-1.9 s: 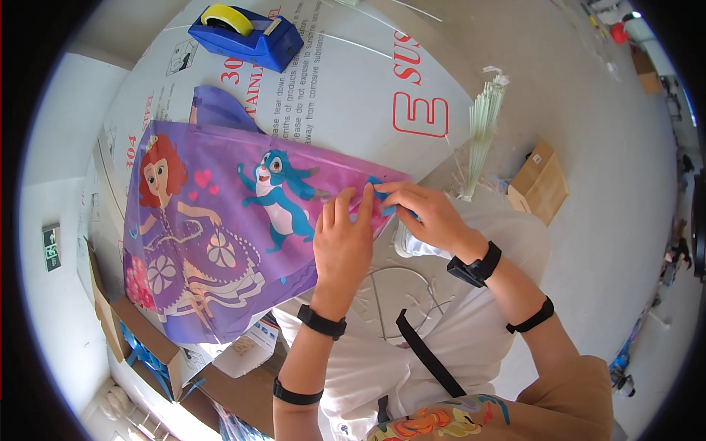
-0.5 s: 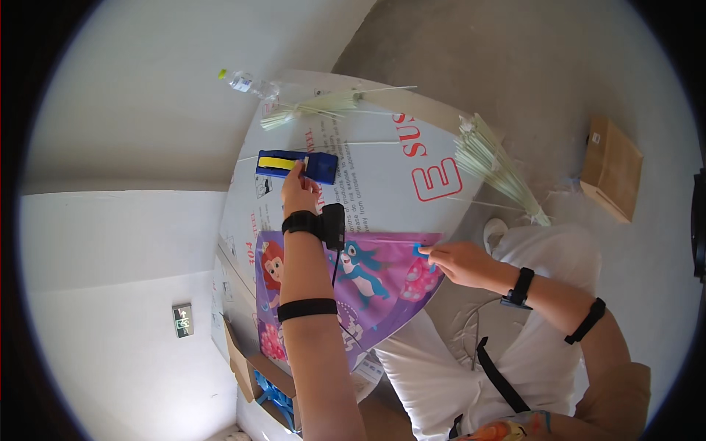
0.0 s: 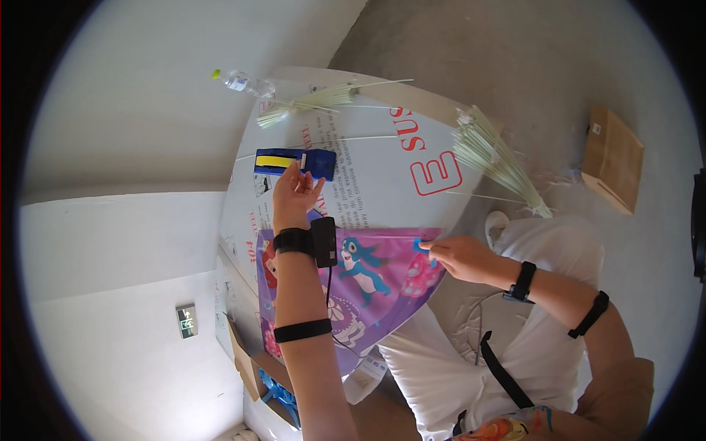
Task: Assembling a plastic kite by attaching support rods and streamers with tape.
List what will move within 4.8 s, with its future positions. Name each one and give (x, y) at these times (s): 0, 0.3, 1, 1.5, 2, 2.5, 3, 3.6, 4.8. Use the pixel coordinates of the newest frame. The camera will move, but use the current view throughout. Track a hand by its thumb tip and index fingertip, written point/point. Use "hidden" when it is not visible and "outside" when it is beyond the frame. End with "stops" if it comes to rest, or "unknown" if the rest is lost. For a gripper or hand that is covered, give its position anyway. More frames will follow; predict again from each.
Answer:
left hand: (293, 161)/(297, 165) (301, 159)/(304, 162) (366, 165)/(365, 167) (396, 256)/(391, 229) (405, 240)/(403, 225) (407, 241)/(408, 227) (409, 239)/(409, 223) (408, 236)/(407, 223) (408, 262)/(404, 236)

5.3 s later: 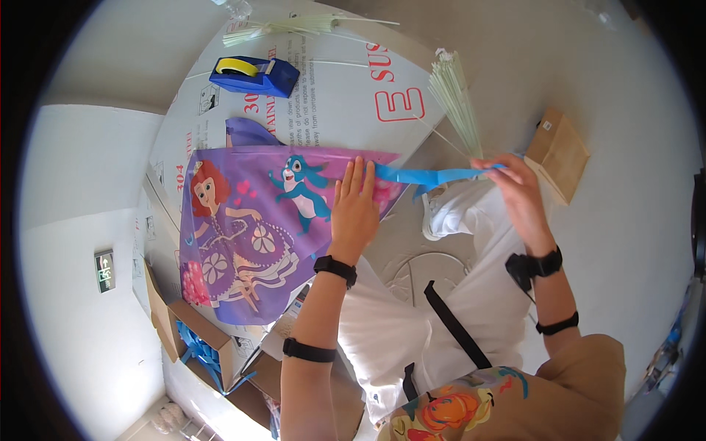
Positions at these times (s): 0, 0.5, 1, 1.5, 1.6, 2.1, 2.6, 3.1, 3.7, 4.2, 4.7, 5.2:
purple princess kite sheet: (259, 218) (259, 218) (259, 218) (262, 180) (276, 178) (323, 155) (321, 152) (316, 160) (318, 144) (322, 148) (326, 157) (325, 158)
long blue streamer: (436, 176) (563, 205) (489, 216) (457, 240) (454, 235) (483, 221) (497, 221) (496, 201) (478, 215) (454, 218) (449, 221) (448, 220)
left hand: (370, 200)/(370, 162) (350, 205)/(339, 172) (269, 325)/(240, 315) (298, 239)/(274, 221) (326, 194)/(303, 176) (362, 255)/(363, 246) (317, 232)/(297, 225) (295, 253)/(290, 246) (303, 234)/(297, 230) (314, 237)/(306, 233) stops
right hand: (498, 172)/(490, 164) (672, 333)/(671, 334) (581, 262)/(579, 254) (423, 321)/(417, 318) (419, 318)/(414, 316) (418, 275)/(411, 270) (366, 259)/(357, 251) (390, 167)/(391, 159) (325, 241)/(334, 231) (335, 252)/(328, 244) (338, 255)/(325, 246) (337, 261)/(321, 251)

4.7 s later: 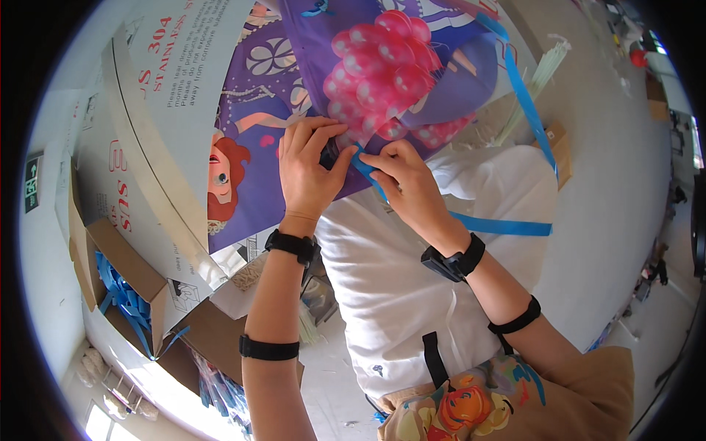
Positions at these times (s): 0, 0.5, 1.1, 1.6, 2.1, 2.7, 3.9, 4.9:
long blue streamer: (552, 176) (554, 175) (556, 174) (565, 182) (530, 182) (522, 185) (520, 198) (538, 192)
left hand: (348, 145)/(341, 129) (351, 148)/(343, 127) (332, 136)/(337, 127) (335, 43)/(337, 25) outside outside outside (285, 184)/(285, 178)
right hand: (377, 177)/(366, 159) (377, 185)/(363, 165) (379, 185)/(361, 165) (374, 186)/(358, 164) (357, 199)/(349, 180) (352, 201)/(346, 186) (349, 205)/(341, 184) (359, 196)/(351, 175)

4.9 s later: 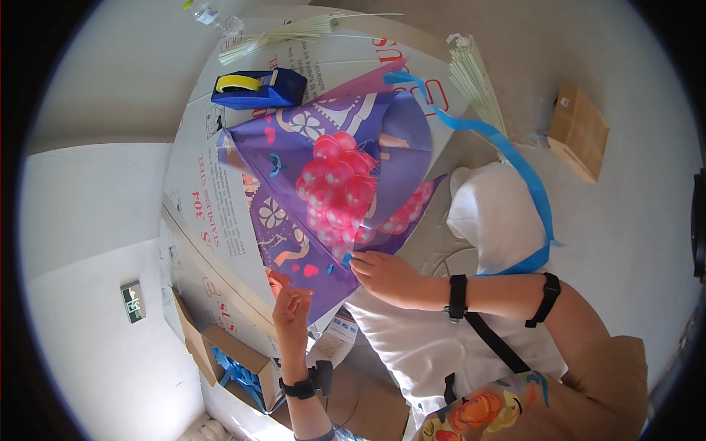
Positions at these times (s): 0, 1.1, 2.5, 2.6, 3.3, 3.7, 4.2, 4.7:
purple princess kite sheet: (336, 165) (336, 165) (336, 165) (336, 165) (336, 165) (331, 168) (327, 161) (293, 225)
long blue streamer: (541, 204) (486, 225) (506, 220) (506, 220) (532, 221) (551, 311) outside outside
left hand: (309, 296)/(307, 293) (330, 256)/(330, 240) (341, 250)/(342, 230) (342, 250)/(342, 230) (340, 275)/(336, 254) (337, 254)/(320, 246) (313, 232)/(307, 237) (238, 343)/(223, 341)
right hand: (371, 281)/(361, 268) (377, 276)/(358, 263) (375, 279)/(357, 263) (375, 278)/(357, 262) (373, 279)/(357, 265) (409, 301)/(388, 285) (536, 320)/(532, 303) (537, 322)/(533, 304)

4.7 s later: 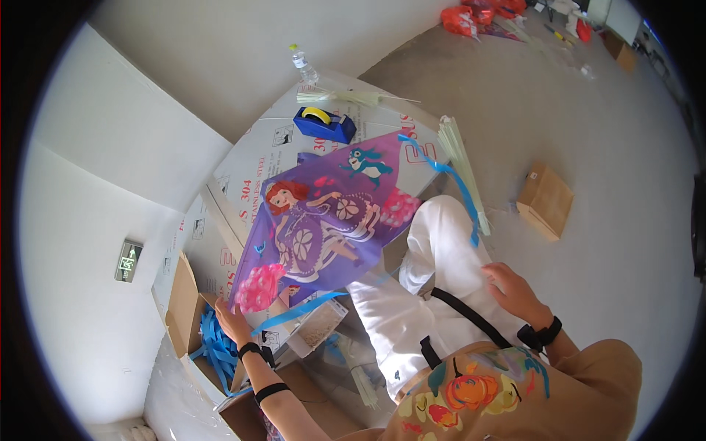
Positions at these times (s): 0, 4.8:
left hand: (237, 305)/(224, 298) (217, 369)/(214, 375)
right hand: (491, 286)/(486, 270) (552, 272)/(554, 272)

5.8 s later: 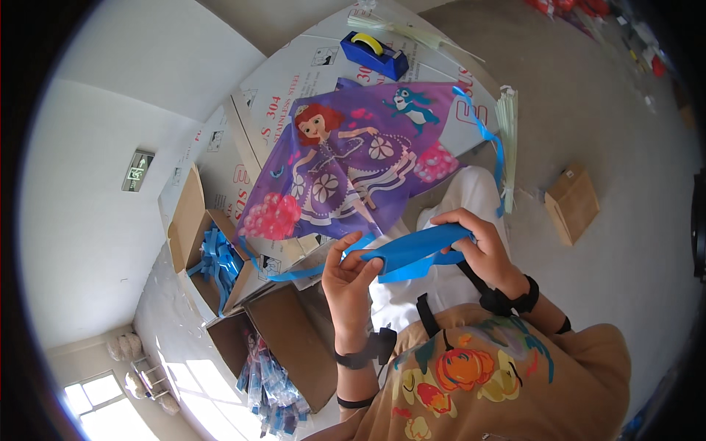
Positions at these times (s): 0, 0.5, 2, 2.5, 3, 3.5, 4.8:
long blue streamer: (414, 248) (398, 265) (402, 268) (408, 262) (403, 242) (420, 262) (392, 242)
left hand: (381, 259)/(357, 232) (401, 266)/(371, 242) (391, 263)/(381, 256) (395, 260)/(392, 254) (382, 241)/(380, 234) (377, 207)/(365, 187) (369, 229)/(376, 215)
right hand: (453, 236)/(437, 223) (410, 275)/(401, 251) (402, 260)/(405, 257) (405, 259)/(404, 248) (423, 252)/(428, 245) (486, 229)/(479, 230) (387, 226)/(391, 220)

